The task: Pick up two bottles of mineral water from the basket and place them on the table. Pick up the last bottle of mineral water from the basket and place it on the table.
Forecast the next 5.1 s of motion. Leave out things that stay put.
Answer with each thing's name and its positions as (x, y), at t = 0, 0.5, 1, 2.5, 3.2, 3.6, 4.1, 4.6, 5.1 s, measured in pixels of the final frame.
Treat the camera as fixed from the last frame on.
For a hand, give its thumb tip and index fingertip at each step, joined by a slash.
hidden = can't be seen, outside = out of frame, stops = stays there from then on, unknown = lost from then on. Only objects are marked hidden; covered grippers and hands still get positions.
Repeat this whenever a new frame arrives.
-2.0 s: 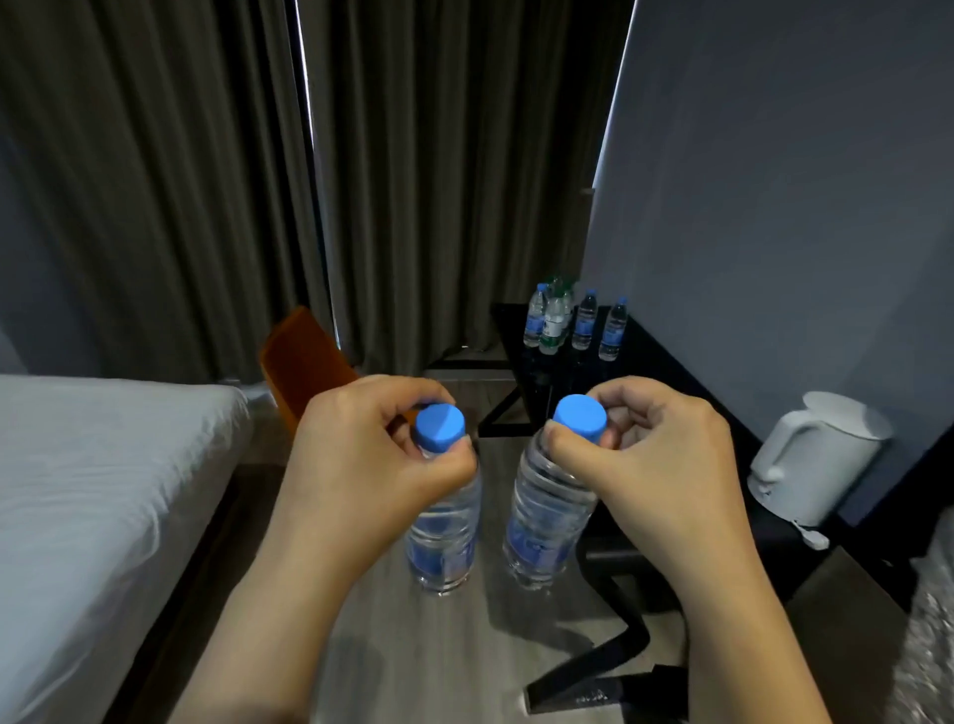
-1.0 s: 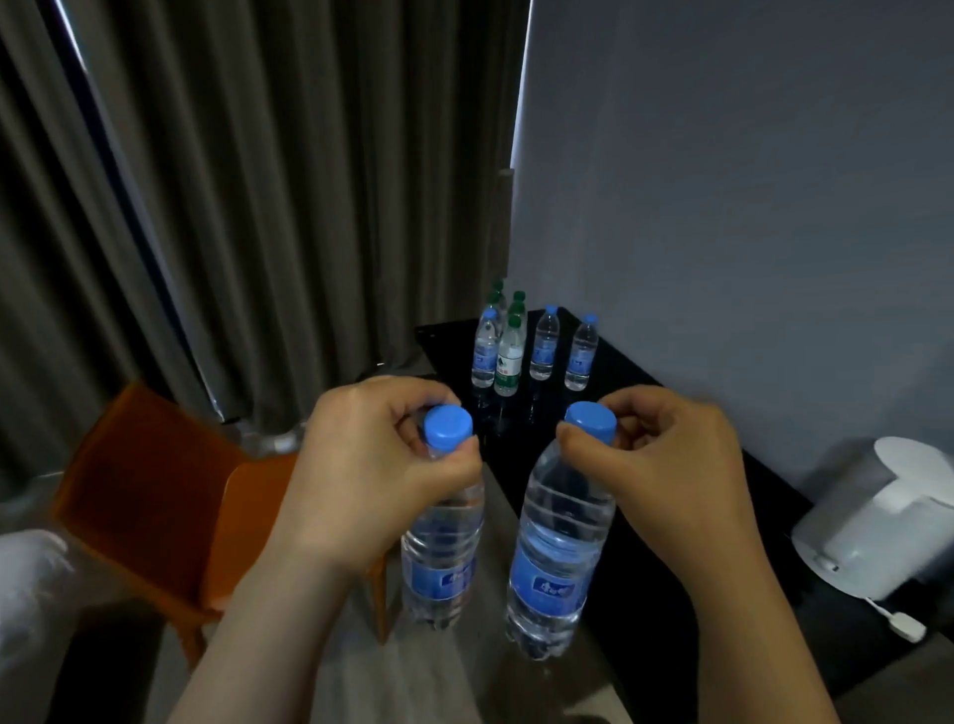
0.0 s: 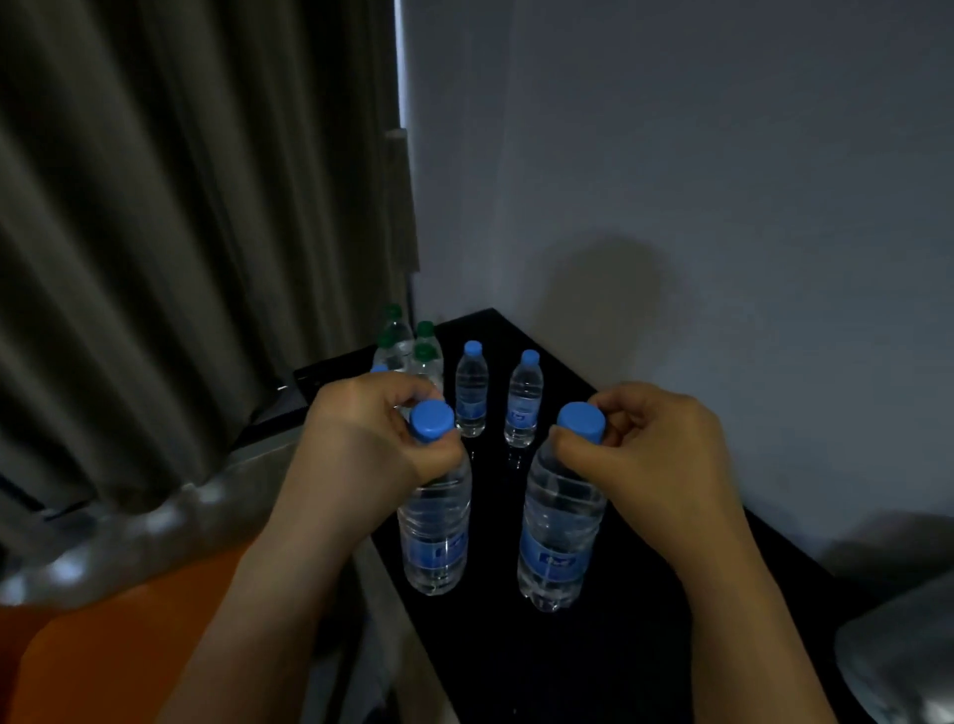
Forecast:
blue-capped water bottle: (434, 509) (467, 407) (468, 399) (474, 404) (479, 409) (479, 409) hidden hidden hidden
blue-capped water bottle: (562, 514) (542, 446) (522, 447) (527, 439) (527, 439) (527, 439) hidden hidden hidden
left hand: (453, 442)/(451, 420) (482, 383)/(483, 369) (477, 389)/(486, 372) (483, 391)/(493, 377) (524, 520)/(547, 491) (631, 631)/(669, 613) outside unknown
right hand: (554, 436)/(578, 431) (539, 398)/(561, 400) (517, 410)/(535, 404) (539, 430)/(551, 419) (605, 598)/(624, 571) outside outside unknown

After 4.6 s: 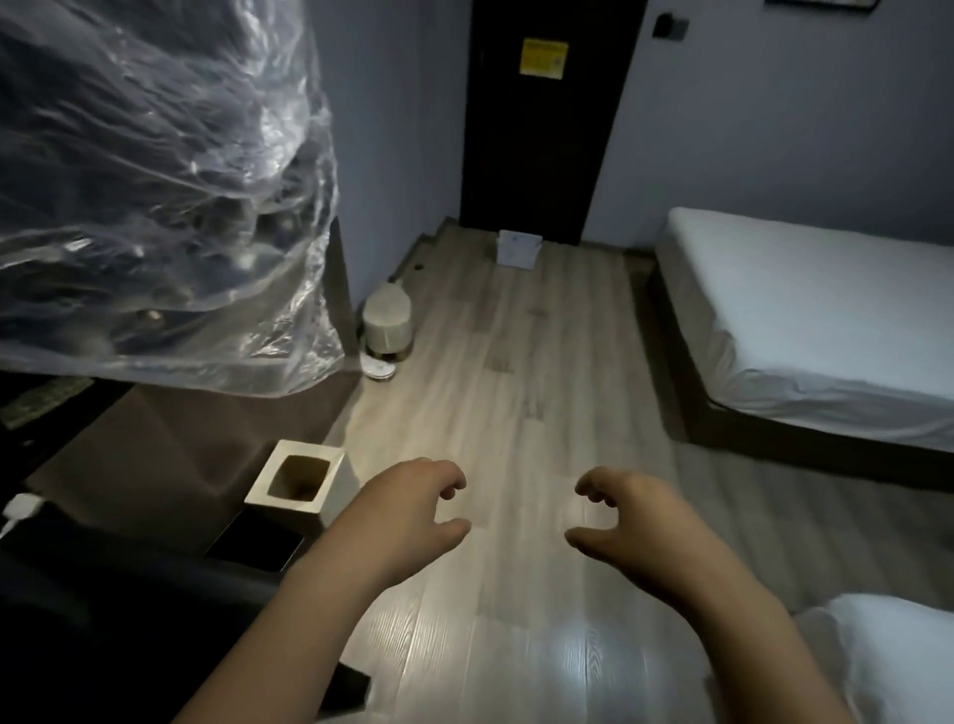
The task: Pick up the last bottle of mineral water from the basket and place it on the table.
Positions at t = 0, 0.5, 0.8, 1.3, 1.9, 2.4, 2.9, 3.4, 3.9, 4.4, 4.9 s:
left hand: (475, 513)/(474, 474) (551, 385)/(549, 365) (546, 297)/(544, 283) (571, 225)/(569, 218) (583, 180)/(580, 174) (548, 146)/(546, 142) (543, 139)/(541, 137) (542, 132)/(540, 131) (525, 121)/(524, 122) (521, 121)/(520, 123) (522, 129)/(519, 132)
right hand: (564, 529)/(571, 479) (625, 411)/(629, 385) (599, 319)/(606, 304) (605, 237)/(609, 226) (615, 183)/(616, 175) (576, 151)/(578, 147) (571, 147)/(572, 144) (568, 141)/(569, 140) (549, 130)/(549, 130) (544, 131)/(544, 131) (544, 136)/(543, 138)

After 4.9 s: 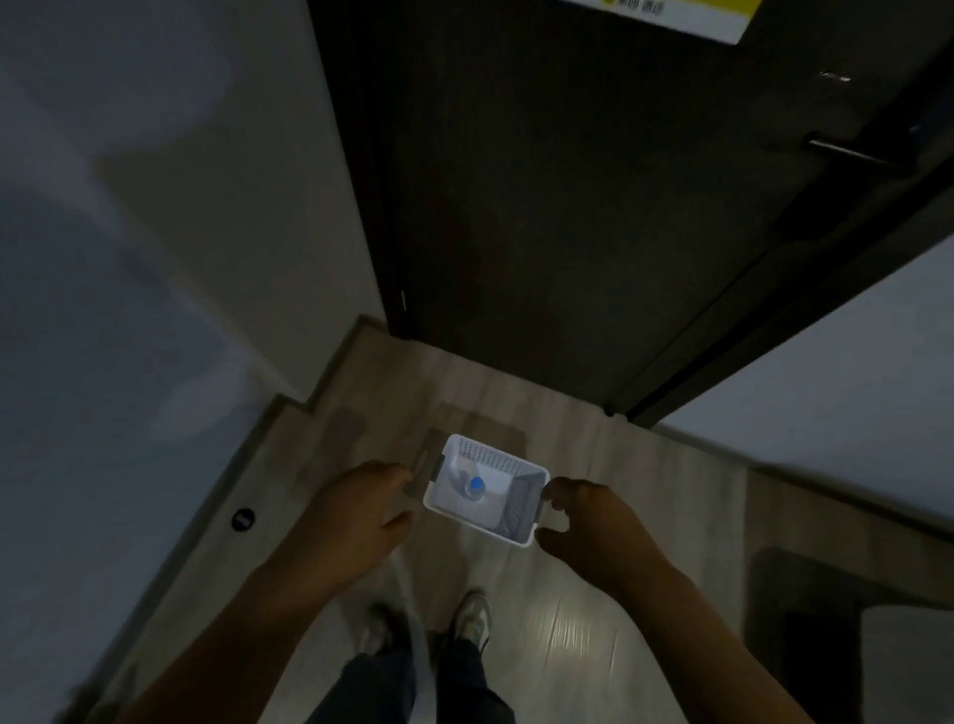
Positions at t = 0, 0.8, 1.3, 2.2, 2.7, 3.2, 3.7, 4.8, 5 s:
blue-capped water bottle: (471, 485) (471, 485) (471, 485) (473, 475) (461, 422) (385, 439) outside hidden hidden
left hand: (412, 510)/(406, 488) (408, 468)/(403, 449) (404, 481)/(401, 467) (401, 471)/(400, 457) (382, 456)/(374, 434) (279, 532)/(256, 500) outside unknown
right hand: (536, 528)/(538, 492) (482, 471)/(493, 457) (468, 483)/(476, 471) (468, 475)/(478, 462) (460, 428)/(464, 397) (373, 443)/(352, 409) unknown

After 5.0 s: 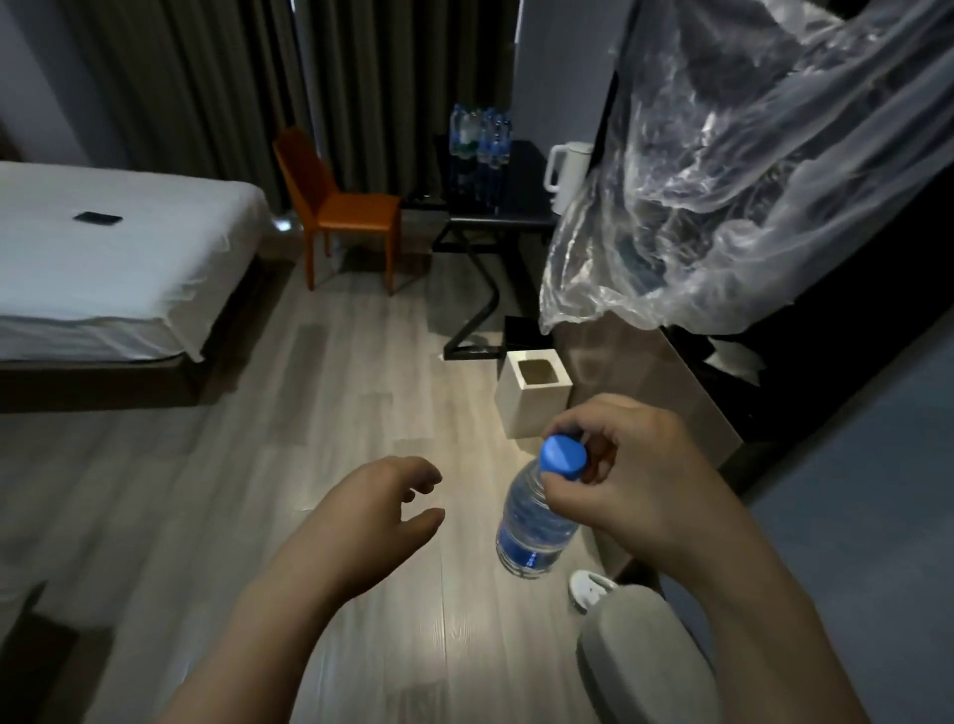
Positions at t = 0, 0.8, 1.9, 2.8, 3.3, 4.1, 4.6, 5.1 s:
blue-capped water bottle: (537, 512) (382, 277) (386, 158) (382, 120) (405, 112) (416, 108) (445, 113) (461, 124)
left hand: (444, 504)/(446, 469) (338, 279)/(343, 270) (354, 161)/(356, 158) (361, 120)/(364, 117) (382, 106)/(386, 105) (399, 99)/(404, 99) (425, 99)/(429, 100) (445, 102)/(450, 103)
right hand: (544, 487)/(541, 449) (387, 254)/(384, 244) (383, 138)/(382, 131) (380, 103)/(381, 97) (403, 97)/(403, 92) (415, 94)/(417, 89) (445, 101)/(446, 97) (461, 111)/(463, 107)

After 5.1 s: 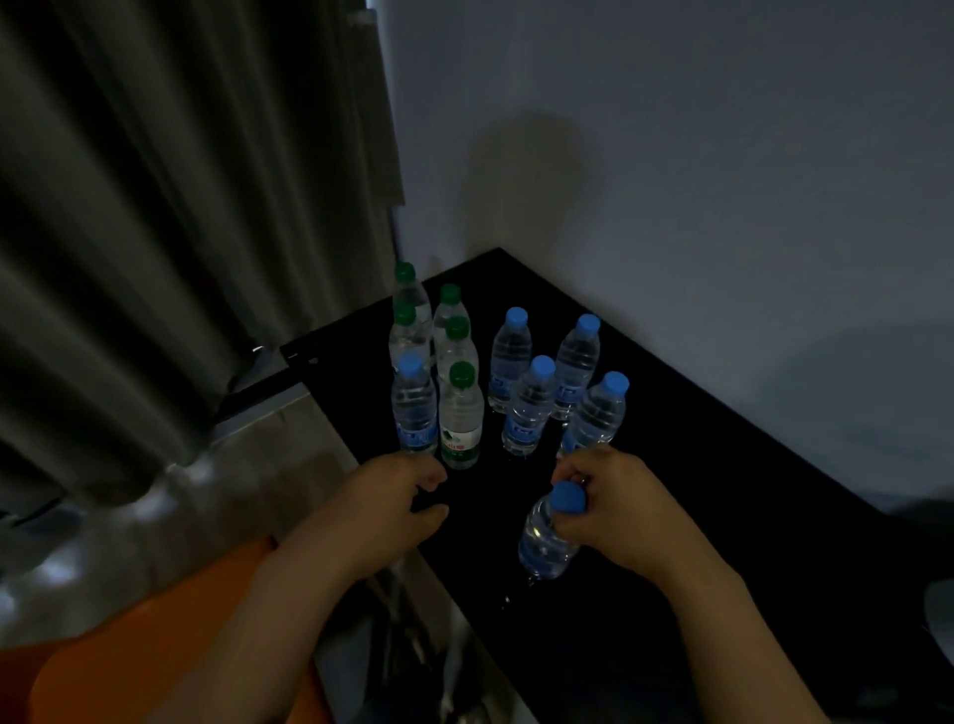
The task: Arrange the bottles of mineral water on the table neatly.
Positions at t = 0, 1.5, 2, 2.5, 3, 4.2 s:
blue-capped water bottle: (550, 534) (534, 476) (526, 476) stops
green-capped water bottle: (408, 337) (408, 337) (408, 337) (408, 337) (406, 338) (392, 222)
green-capped water bottle: (461, 418) (461, 418) (461, 418) (461, 418) (464, 417) (499, 293)
left hand: (448, 503)/(453, 467) (454, 369)/(461, 363) (416, 358)/(430, 338) (390, 316)/(400, 300) (407, 321)/(424, 307) (411, 189)/(404, 172)
right hand: (558, 525)/(552, 494) (536, 460)/(545, 433) (504, 397)/(509, 371) (458, 336)/(468, 325) (450, 360)/(461, 351) (476, 212)/(485, 204)

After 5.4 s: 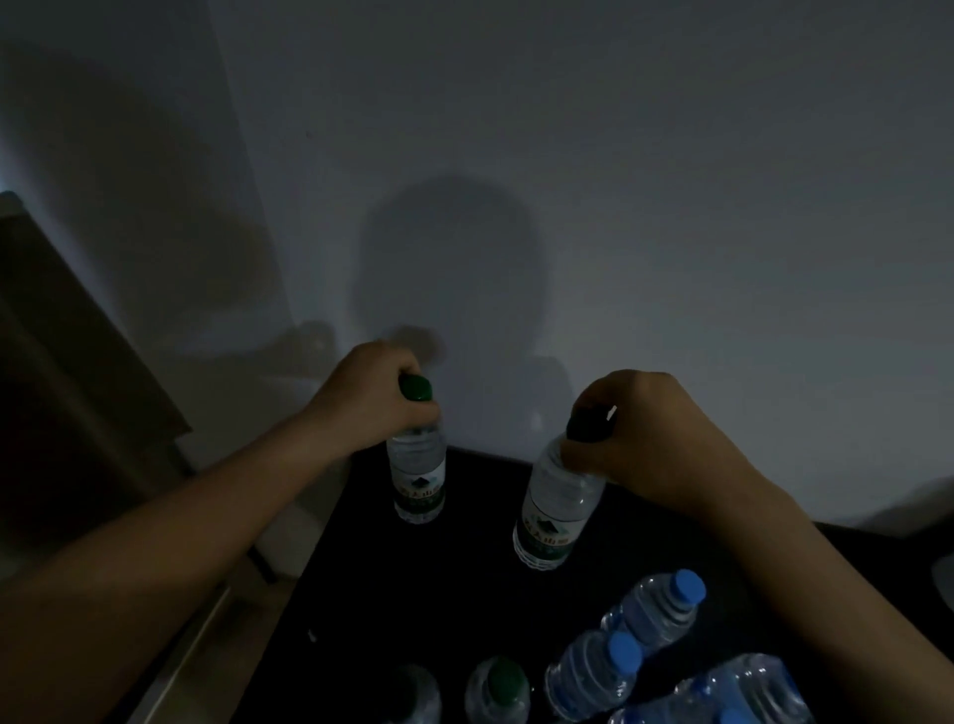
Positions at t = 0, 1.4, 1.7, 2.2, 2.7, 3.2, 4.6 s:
green-capped water bottle: (417, 458) (410, 411) (410, 409) (408, 409) (408, 408) (409, 407) (406, 445)
green-capped water bottle: (559, 496) (474, 434) (461, 422) (454, 416) (448, 416) (448, 415) (447, 452)
left hand: (433, 411)/(406, 401) (426, 395)/(414, 386) (423, 394)/(412, 387) (425, 395)/(414, 386) (426, 393)/(417, 386) (427, 394)/(417, 386) (452, 667)/(459, 611)
right hand: (562, 443)/(574, 427) (480, 407)/(486, 400) (467, 395)/(477, 392) (458, 391)/(469, 386) (453, 395)/(463, 390) (458, 395)/(470, 392) (549, 693)/(549, 645)

